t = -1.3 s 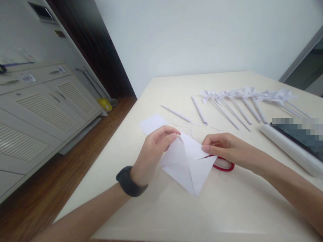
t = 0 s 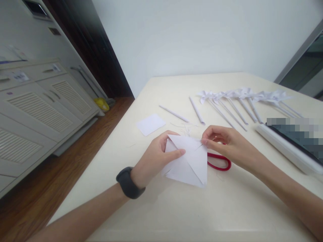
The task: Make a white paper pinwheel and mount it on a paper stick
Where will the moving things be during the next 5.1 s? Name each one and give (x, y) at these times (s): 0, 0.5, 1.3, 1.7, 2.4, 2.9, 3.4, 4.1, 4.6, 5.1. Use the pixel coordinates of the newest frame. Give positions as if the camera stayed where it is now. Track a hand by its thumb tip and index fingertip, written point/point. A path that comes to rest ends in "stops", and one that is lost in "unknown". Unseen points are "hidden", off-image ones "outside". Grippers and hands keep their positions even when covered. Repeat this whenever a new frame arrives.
left hand: (187, 149)/(183, 141) (188, 154)/(186, 145) (187, 154)/(185, 146) (188, 157)/(186, 147) (185, 153)/(183, 143) (187, 156)/(188, 144) (188, 155)/(189, 148) (186, 150)/(185, 150) (187, 157)/(185, 153) (190, 153)/(189, 146)
right hand: (206, 140)/(206, 146) (207, 141)/(206, 146) (203, 137)/(204, 144) (201, 146)/(206, 150) (205, 144)/(205, 148) (207, 138)/(207, 142) (208, 139)/(206, 140) (201, 149)/(197, 150) (196, 153)/(192, 152) (197, 152)/(188, 153)

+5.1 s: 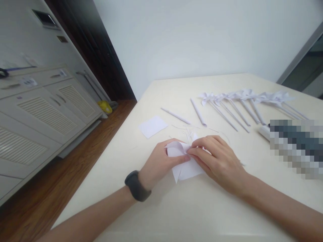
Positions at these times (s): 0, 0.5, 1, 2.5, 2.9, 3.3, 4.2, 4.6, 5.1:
white paper square folded into a pinwheel: (187, 159) (186, 155) (188, 156) (193, 159) (192, 160) (193, 160) (197, 157) (196, 159) (196, 160)
left hand: (192, 156)/(190, 149) (187, 147)/(187, 145) (189, 151)/(185, 147) (185, 143)/(184, 149) (182, 139)/(184, 146) (180, 137)/(182, 146) (196, 157)/(195, 154) (194, 154)/(190, 161) (196, 156)/(193, 162)
right hand: (199, 154)/(190, 155) (201, 153)/(189, 153) (198, 152)/(196, 150) (200, 156)/(201, 158) (200, 156)/(200, 158) (199, 156)/(200, 158) (199, 154)/(200, 157) (199, 157)/(199, 160) (196, 157)/(200, 160)

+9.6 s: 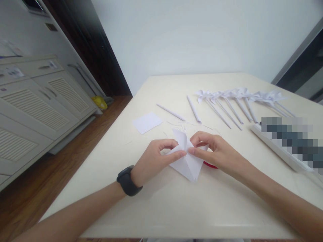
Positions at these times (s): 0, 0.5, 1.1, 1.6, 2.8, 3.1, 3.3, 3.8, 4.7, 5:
left hand: (186, 151)/(183, 156) (184, 147)/(179, 155) (187, 151)/(184, 157) (187, 152)/(184, 159) (184, 152)/(184, 155) (183, 152)/(184, 154) (183, 152)/(184, 155) (184, 153)/(184, 158) (185, 152)/(184, 159) (181, 146)/(182, 150)
right hand: (191, 149)/(194, 153) (197, 147)/(194, 149) (189, 152)/(189, 153) (188, 157)/(188, 156) (189, 155)/(189, 154) (190, 152)/(191, 153) (191, 151)/(193, 153) (191, 151)/(194, 155) (190, 151)/(194, 155) (190, 152)/(190, 145)

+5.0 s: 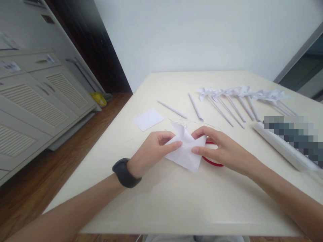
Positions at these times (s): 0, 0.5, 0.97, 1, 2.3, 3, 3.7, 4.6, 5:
white paper square folded into a pinwheel: (185, 147) (180, 140) (185, 143) (185, 143) (188, 148) (187, 146) stops
left hand: (183, 142)/(184, 146) (176, 133)/(183, 136) (184, 139)/(183, 146) (184, 140)/(183, 147) (185, 145)/(185, 151) (184, 146)/(182, 150) (185, 147)/(182, 151) (185, 147)/(183, 150) (185, 146)/(186, 150)
right hand: (193, 149)/(193, 142) (201, 150)/(197, 152) (193, 149)/(196, 151) (193, 149)/(195, 151) (191, 148)/(194, 150) (191, 150)/(195, 151) (191, 150)/(196, 152) (191, 149)/(195, 151) (194, 147)/(192, 138)

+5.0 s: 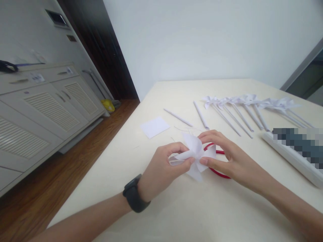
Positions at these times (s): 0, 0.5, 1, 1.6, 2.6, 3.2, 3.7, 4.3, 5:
white paper square folded into a pinwheel: (196, 156) (196, 159) (199, 154) (203, 145) (204, 148) (206, 147) (204, 152) (200, 152) (198, 154)
left hand: (193, 158)/(194, 162) (193, 163)/(193, 167) (193, 159)/(194, 150) (187, 148)/(192, 139) (187, 152)/(184, 138) (192, 156)/(192, 144) (203, 173)/(200, 148) (203, 171)/(202, 150) (203, 171)/(197, 157)
right hand: (202, 160)/(199, 150) (202, 164)/(201, 166) (205, 153)/(203, 155) (212, 143)/(208, 146) (211, 145)/(210, 150) (211, 144)/(209, 147) (207, 150)/(206, 153) (206, 152)/(203, 153) (201, 158)/(200, 160)

